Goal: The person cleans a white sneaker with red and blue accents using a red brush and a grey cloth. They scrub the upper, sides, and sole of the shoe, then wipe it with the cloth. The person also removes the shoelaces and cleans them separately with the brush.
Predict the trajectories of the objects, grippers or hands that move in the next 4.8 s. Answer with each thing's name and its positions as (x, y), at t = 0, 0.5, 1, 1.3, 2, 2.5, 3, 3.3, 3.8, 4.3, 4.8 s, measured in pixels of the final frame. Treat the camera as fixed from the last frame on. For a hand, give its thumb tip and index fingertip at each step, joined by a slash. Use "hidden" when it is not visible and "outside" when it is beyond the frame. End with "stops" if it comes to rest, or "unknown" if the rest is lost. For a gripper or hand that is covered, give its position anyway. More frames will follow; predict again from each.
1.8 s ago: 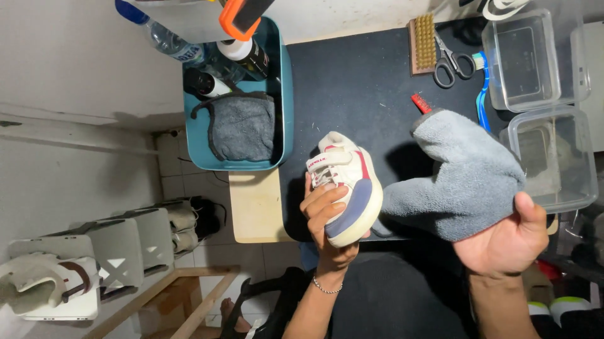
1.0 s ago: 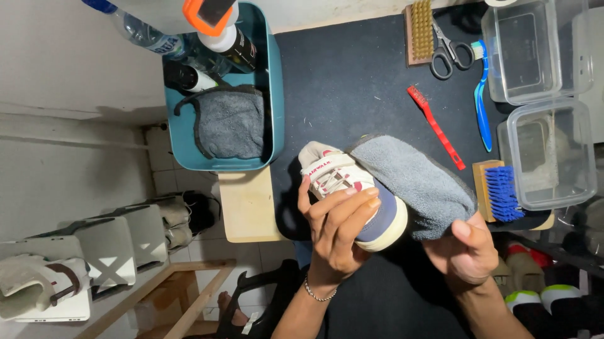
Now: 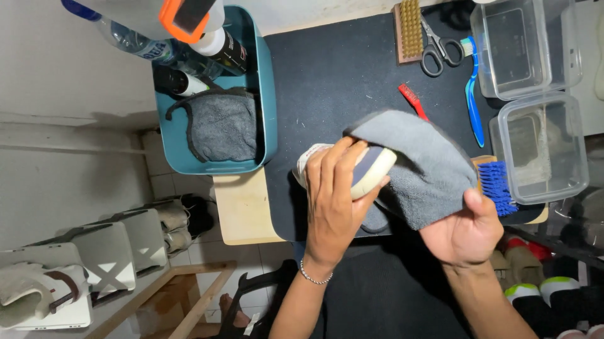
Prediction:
white sneaker with red and blue accents: (357, 169) (334, 158) (362, 213) (360, 212) (328, 220) (291, 231) (295, 245) (315, 239) (360, 247) (366, 224) (372, 217)
light grey microfiber cloth: (417, 168) (392, 168) (396, 152) (375, 149) (392, 168) (384, 161) (348, 50) (337, 73) stops
red wire brush: (420, 111) (420, 111) (420, 111) (420, 111) (420, 111) (420, 111) (420, 111) (420, 111) (422, 127) (460, 146) (565, 155)
left hand: (388, 175)/(360, 144) (348, 174)/(320, 132) (377, 211)/(352, 155) (371, 219)/(340, 152) (316, 190)/(304, 166) (257, 219)/(259, 199) (269, 222)/(276, 197) (298, 217)/(294, 191) (379, 282)/(342, 241) (381, 252)/(344, 207) (383, 242)/(351, 198)
right hand: (470, 191)/(440, 147) (419, 196)/(406, 157) (402, 194)/(399, 153) (389, 182)/(385, 156) (431, 160)/(436, 153) (388, 199)/(383, 162) (347, 85)/(373, 38) (387, 137)/(396, 99) (415, 127)/(426, 126) (467, 149)/(460, 156) (567, 170)/(567, 142)

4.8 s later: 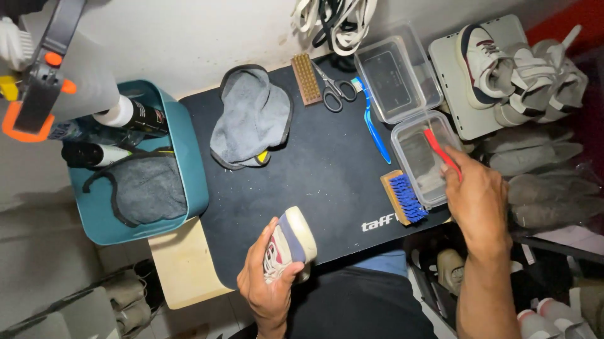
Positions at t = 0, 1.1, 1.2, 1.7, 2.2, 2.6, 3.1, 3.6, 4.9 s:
red wire brush: (445, 157) (443, 155) (443, 156) (441, 164) (438, 166) (431, 168) (442, 170) (392, 211) (362, 220)
left hand: (301, 266)/(267, 230) (301, 258)/(266, 227) (301, 257)/(266, 226) (290, 241)/(268, 218) (289, 221)/(277, 207) (288, 219)/(269, 201) (295, 235)/(283, 213) (298, 267)/(293, 236) (316, 261)/(294, 237)
right hand: (449, 169)/(445, 147) (441, 163)/(441, 150) (439, 161)/(442, 147) (438, 171)/(438, 159) (436, 172)/(435, 162) (428, 176)/(426, 164) (442, 181)/(447, 165) (379, 208)/(394, 214) (332, 244)/(354, 232)

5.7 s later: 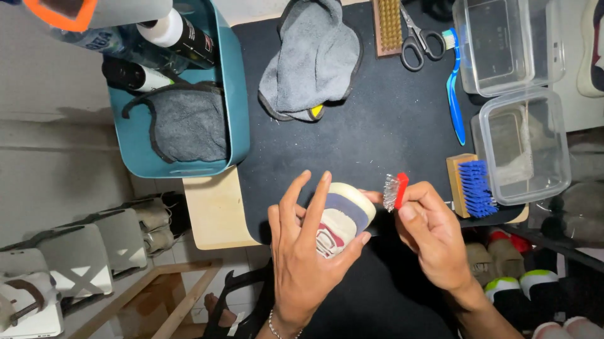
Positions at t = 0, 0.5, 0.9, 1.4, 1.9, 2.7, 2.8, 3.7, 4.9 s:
white sneaker with red and blue accents: (338, 221) (347, 180) (367, 162) (366, 159) (367, 161) (369, 162) (368, 161) (367, 163) (361, 207)
red wire brush: (401, 200) (390, 178) (400, 168) (393, 168) (393, 184) (393, 177) (385, 154) (389, 186) (408, 190)
left hand: (369, 231)/(327, 176) (362, 197)/(346, 145) (373, 179)/(365, 135) (373, 174)/(365, 146) (372, 177)/(365, 149) (370, 180)/(363, 153) (370, 179)/(363, 154) (369, 180)/(361, 155) (380, 226)/(362, 194)
right hand: (404, 207)/(395, 210) (394, 181)/(389, 184) (406, 169)/(395, 155) (397, 168)/(384, 148) (394, 188)/(386, 166) (393, 180)/(387, 157) (390, 160)/(383, 137) (392, 191)/(386, 167) (414, 197)/(401, 183)

